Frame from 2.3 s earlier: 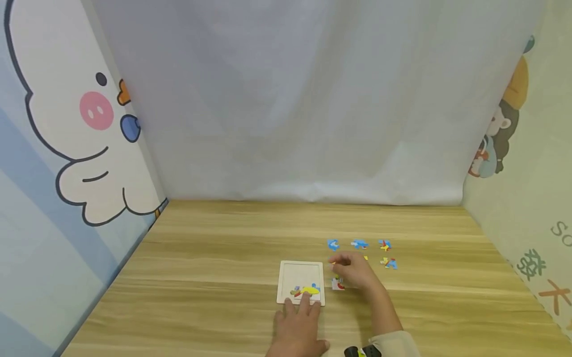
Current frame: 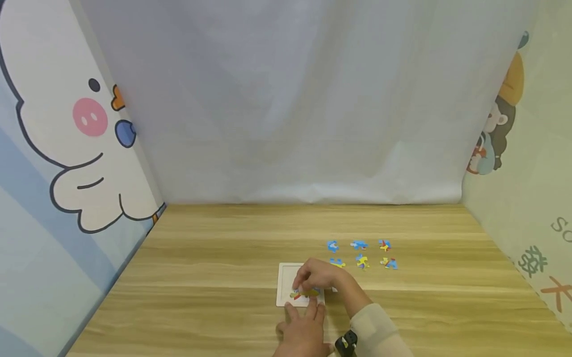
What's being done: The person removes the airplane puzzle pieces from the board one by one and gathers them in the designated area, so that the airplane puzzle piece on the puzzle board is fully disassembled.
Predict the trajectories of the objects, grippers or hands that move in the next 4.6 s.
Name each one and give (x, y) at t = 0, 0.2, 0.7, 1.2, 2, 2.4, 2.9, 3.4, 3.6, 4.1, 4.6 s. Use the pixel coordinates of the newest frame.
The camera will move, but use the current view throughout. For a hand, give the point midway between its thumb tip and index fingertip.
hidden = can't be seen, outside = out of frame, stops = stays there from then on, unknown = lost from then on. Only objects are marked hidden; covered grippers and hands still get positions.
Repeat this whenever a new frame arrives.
white, red and yellow puzzle piece: (299, 295) (298, 295) (298, 293) (301, 291) (319, 284) (329, 281) (345, 281) (363, 282) (366, 280) stops
right hand: (294, 283) (293, 283) (293, 278) (296, 276) (314, 269) (324, 268) (340, 267) (357, 267) (360, 268) (362, 268) (345, 265)

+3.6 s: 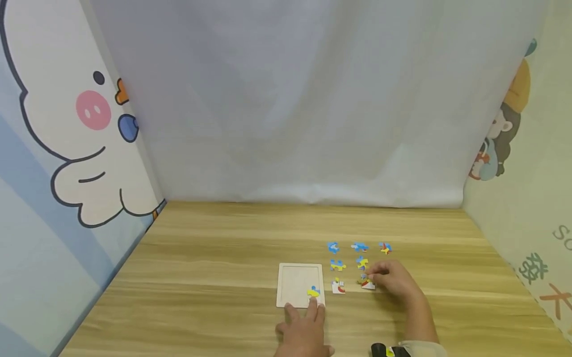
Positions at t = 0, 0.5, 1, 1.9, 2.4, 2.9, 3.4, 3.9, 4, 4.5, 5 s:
blue, yellow and white corner puzzle piece: (314, 294) (314, 294) (314, 294) (314, 294) (314, 294) (313, 294) (313, 295) (311, 292) (310, 290) (315, 290) (343, 289)
left hand: (322, 317) (322, 319) (323, 319) (296, 286) (283, 287) stops
right hand: (360, 270) (363, 271) (346, 266) (315, 276) (305, 287) (307, 288) (308, 289) (308, 282) (307, 279) (313, 280) (339, 279)

